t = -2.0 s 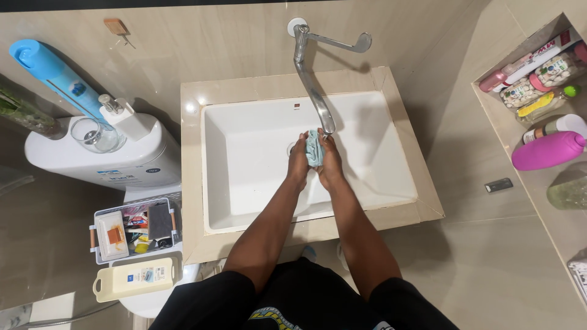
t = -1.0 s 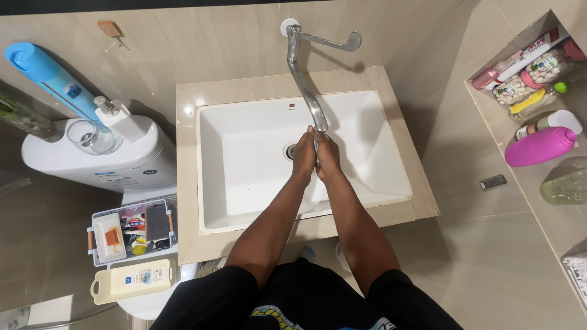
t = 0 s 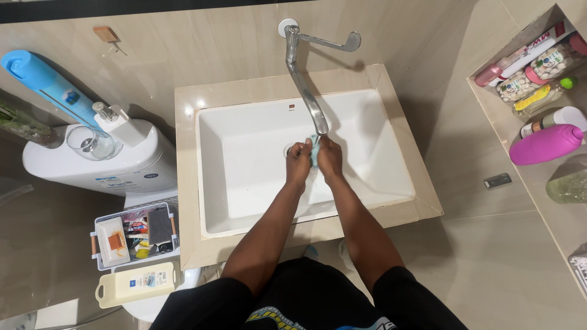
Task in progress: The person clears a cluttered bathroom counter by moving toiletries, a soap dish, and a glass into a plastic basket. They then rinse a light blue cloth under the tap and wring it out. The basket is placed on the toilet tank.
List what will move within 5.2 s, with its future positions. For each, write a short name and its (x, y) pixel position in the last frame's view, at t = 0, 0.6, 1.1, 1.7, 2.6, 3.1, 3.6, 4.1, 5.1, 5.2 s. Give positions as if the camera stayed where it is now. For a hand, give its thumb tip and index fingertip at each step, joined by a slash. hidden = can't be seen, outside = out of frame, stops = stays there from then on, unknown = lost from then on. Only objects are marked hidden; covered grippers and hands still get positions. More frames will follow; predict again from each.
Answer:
light blue cloth: (315, 151) (318, 152) (310, 154) (309, 161) (311, 168) (310, 151) (321, 147) (338, 146) (349, 146) (345, 147)
left hand: (309, 141)/(310, 154) (299, 139)/(304, 148) (304, 137)/(302, 140) (304, 137)/(314, 141) (307, 132)/(320, 136) (306, 131)/(313, 136) (311, 141)/(315, 146) (295, 109)/(287, 132) (274, 119)/(277, 123) (299, 152)/(306, 158)
right hand: (323, 136)/(316, 145) (333, 131)/(323, 148) (315, 138)/(306, 143) (310, 137)/(305, 141) (311, 139)/(304, 147) (315, 137)/(307, 138) (324, 139)/(324, 129) (345, 140)/(342, 130) (363, 141)/(360, 129) (359, 141)/(358, 129)

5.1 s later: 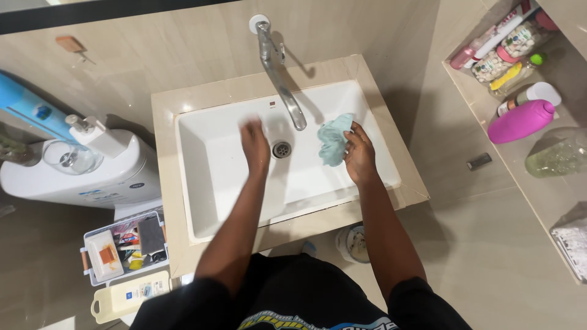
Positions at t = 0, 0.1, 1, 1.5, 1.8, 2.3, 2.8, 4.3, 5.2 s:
light blue cloth: (334, 139) (329, 141) (345, 140) (349, 150) (350, 145) (346, 153) (346, 145) (337, 164) (350, 164)
left hand: (257, 118)/(261, 123) (285, 149)/(293, 155) (311, 132)/(327, 137) (303, 145)/(304, 149) (306, 149)/(286, 141) (295, 157)/(292, 146) (300, 145)/(295, 139) (326, 148)/(345, 147) (323, 143)/(353, 140)
right hand: (347, 133)/(343, 122) (343, 134)/(341, 122) (376, 117)/(374, 108) (384, 118)/(381, 107) (390, 122)/(387, 109) (379, 132)/(382, 126) (386, 107)/(383, 116) (335, 151)/(325, 143) (365, 150)/(370, 140)

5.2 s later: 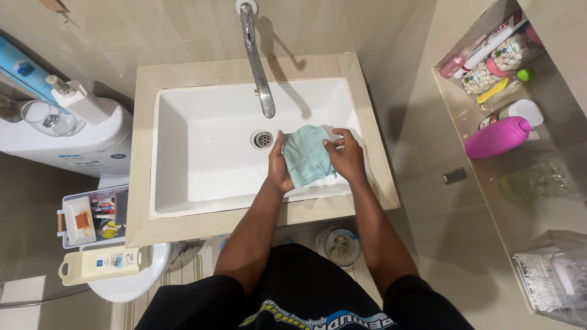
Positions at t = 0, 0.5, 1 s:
left hand: (280, 130)/(311, 132) (294, 126)/(315, 130) (307, 125)/(313, 134)
right hand: (324, 143)/(333, 134) (324, 153)/(321, 137) (306, 149)/(310, 137)

